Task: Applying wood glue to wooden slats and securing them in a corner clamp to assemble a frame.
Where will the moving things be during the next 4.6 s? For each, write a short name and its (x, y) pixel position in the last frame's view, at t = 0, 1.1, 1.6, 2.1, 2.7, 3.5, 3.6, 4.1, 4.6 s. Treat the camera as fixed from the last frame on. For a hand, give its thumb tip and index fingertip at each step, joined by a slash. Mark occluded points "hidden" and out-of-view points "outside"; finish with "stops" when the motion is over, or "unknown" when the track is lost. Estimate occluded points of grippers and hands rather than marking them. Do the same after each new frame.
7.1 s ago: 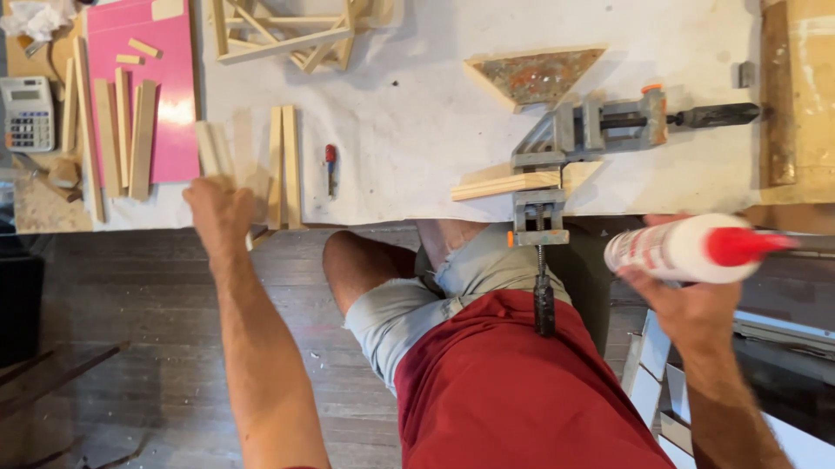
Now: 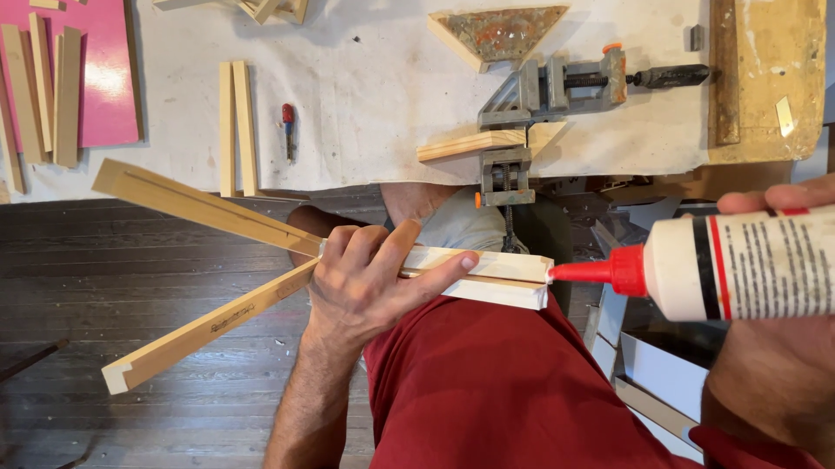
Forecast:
L-shaped wooden frame half: (241, 219) (360, 149) (409, 117) (376, 73) (399, 85) (398, 107) stops
L-shaped wooden frame half: (235, 315) (315, 245) (371, 190) (338, 117) (379, 90) (347, 169) (344, 167) (325, 194) (320, 208)
left hand: (420, 255)/(479, 252) (463, 214)/(517, 208) (501, 194)/(548, 176) (448, 139)/(484, 122) (434, 146)/(459, 104) (438, 170)/(432, 158) (436, 170)/(432, 158) (480, 218)/(478, 172) (485, 214)/(477, 168)

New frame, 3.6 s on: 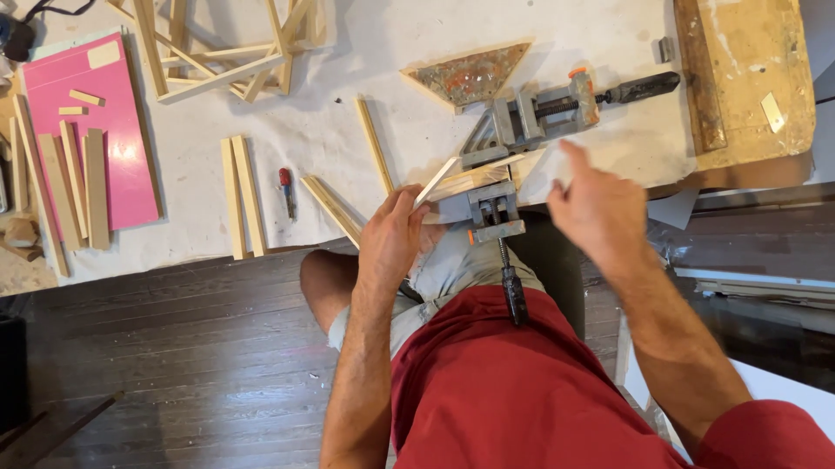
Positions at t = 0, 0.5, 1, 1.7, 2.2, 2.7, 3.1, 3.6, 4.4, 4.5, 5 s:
L-shaped wooden frame half: (377, 154) (377, 154) (377, 154) (377, 154) (377, 154) (377, 154) (377, 154) (377, 154) (377, 154) (377, 154) (374, 136)
L-shaped wooden frame half: (339, 216) (316, 253) (311, 268) (334, 252) (377, 131) (450, 27) (455, 50) (430, 62) stops
paint-stained trapezoid wooden block: (467, 76) (467, 76) (467, 76) (467, 76) (540, 20) (685, 66) (676, 92) (662, 125) (651, 144) (653, 139) (559, 117)
thick pine spacer block: (466, 181) (466, 181) (466, 181) (466, 181) (466, 181) (466, 181) (466, 181) (466, 181) (477, 175) (513, 165) (520, 167)
left hand: (426, 207)/(421, 195) (466, 256)/(457, 212) (468, 253)/(454, 211) (372, 278)/(365, 268) (373, 227)/(363, 229) (394, 45)/(396, 55) (419, 69)/(418, 37) (368, 241)/(376, 249) (442, 214)/(429, 191) (450, 206)/(442, 180) (405, 188)/(418, 182)
right hand: (555, 194)/(562, 155) (595, 260)/(550, 208) (567, 283)/(521, 229) (472, 94)/(486, 92) (526, 63)/outside (665, 123)/(765, 30) (665, 141)/(740, 58) (651, 170)/(721, 97) (639, 197)/(708, 129) (641, 194)/(711, 127) (594, 147)/(565, 76)

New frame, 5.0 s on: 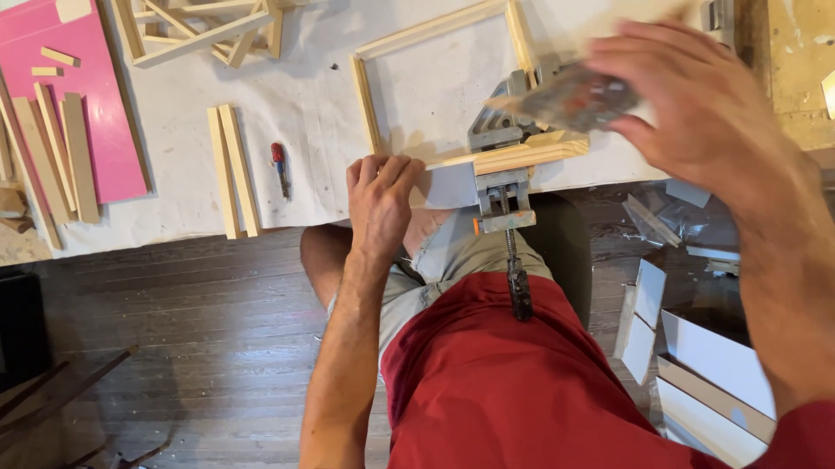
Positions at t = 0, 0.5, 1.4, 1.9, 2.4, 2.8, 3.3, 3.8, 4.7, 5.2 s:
L-shaped wooden frame half: (369, 117) (370, 117) (323, 87) stops
L-shaped wooden frame half: (437, 26) (437, 26) (454, 21) (443, 17) (407, 40) stops
paint-stained trapezoid wooden block: (581, 98) (479, 124) (506, 89) (515, 85) (513, 80) (520, 79) (499, 94) (500, 92) (512, 88) (462, 133)
gray metal corner clamp: (506, 130) (506, 130) (506, 130) (506, 130) (506, 130) (506, 130) (534, 100) (540, 101) (544, 111) (510, 120)
left hand: (405, 173)/(419, 168) (404, 171)/(417, 169) (502, 144)/(463, 80) (504, 139)/(476, 77) (527, 133)/(473, 57) (529, 124)/(493, 64) (532, 123)/(467, 85) (533, 133)/(473, 92) (524, 147)/(489, 90) (489, 115)/(461, 79)
right hand: (618, 139)/(592, 54) (510, 110)/(463, 98) (511, 39)/(506, 44) (522, 34)/(512, 41) unknown

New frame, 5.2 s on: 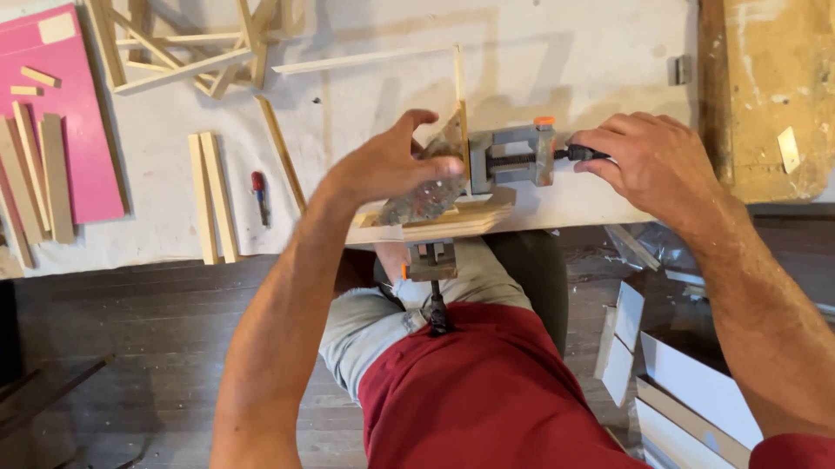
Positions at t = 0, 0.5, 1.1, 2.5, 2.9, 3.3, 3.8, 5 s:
L-shaped wooden frame half: (284, 159) (284, 159) (284, 159) (284, 159) (284, 159) (284, 159) (299, 184) (305, 166)
L-shaped wooden frame half: (378, 57) (376, 59) (378, 78) (399, 99) (394, 75) (380, 115) stops
paint-stained trapezoid wooden block: (434, 182) (430, 178) (430, 181) (443, 212) (455, 167) (457, 157) stops
gray metal corner clamp: (484, 167) (475, 165) (471, 166) (489, 193) (505, 152) (484, 144) (496, 148) (496, 137)
left hand: (460, 168)/(438, 124) (458, 70)/(469, 72) (458, 95)/(467, 96) (480, 197)/(466, 169) (495, 137)/(475, 144) (420, 202)/(409, 150) (379, 242)/(434, 227) (407, 238)/(440, 219)
right hand: (581, 171)/(577, 143) (580, 173)/(572, 139) (584, 171)/(584, 140) (568, 195)/(599, 186) (605, 127)/(636, 129) (578, 204)/(586, 190) (532, 300)/(514, 322) (498, 265)/(558, 190)

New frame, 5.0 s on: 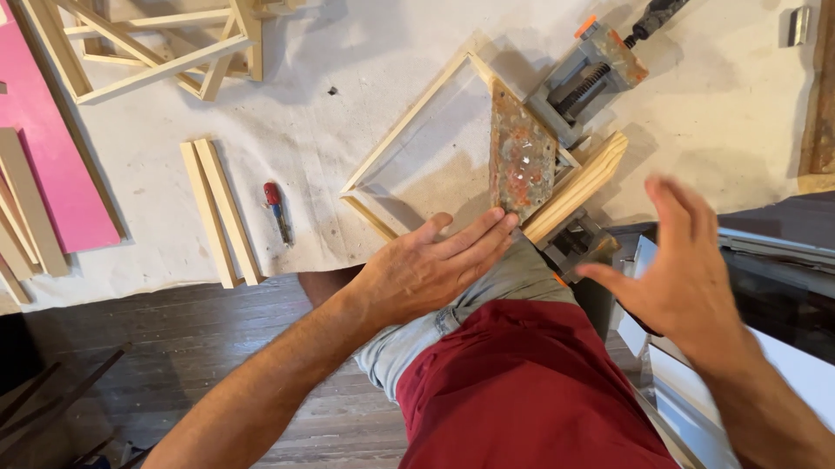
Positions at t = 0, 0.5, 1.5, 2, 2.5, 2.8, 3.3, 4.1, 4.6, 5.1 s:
L-shaped wooden frame half: (372, 219) (395, 218) (446, 221) (465, 207) (452, 203) (440, 208) (421, 203) stops
paint-stained trapezoid wooden block: (522, 154) (522, 154) (522, 154) (522, 154) (522, 154) (522, 154) (522, 154) (533, 115) (537, 131) (540, 134)
gray metal corner clamp: (558, 122) (558, 122) (537, 122) (535, 128) (539, 130) (538, 131) (567, 126) stops
thick pine spacer block: (575, 189) (544, 218) (555, 216) stops
left hand: (470, 261)/(510, 236) (466, 257)/(514, 237) (475, 263)/(525, 238) (487, 262)/(527, 235) (482, 267)/(518, 235) (476, 266)/(516, 236) (523, 256)/(557, 220) (558, 196)/(577, 184) (545, 232)/(562, 204) (544, 233)/(567, 203)
right hand: (573, 278)/(642, 185) (528, 243)/(567, 193) (616, 303)/(594, 281) (607, 302)/(580, 296) (603, 314)/(594, 296) (598, 292)/(594, 322) (636, 224)/(625, 189) (637, 184)/(623, 168) (620, 211)/(587, 164) (678, 214)/(648, 164)

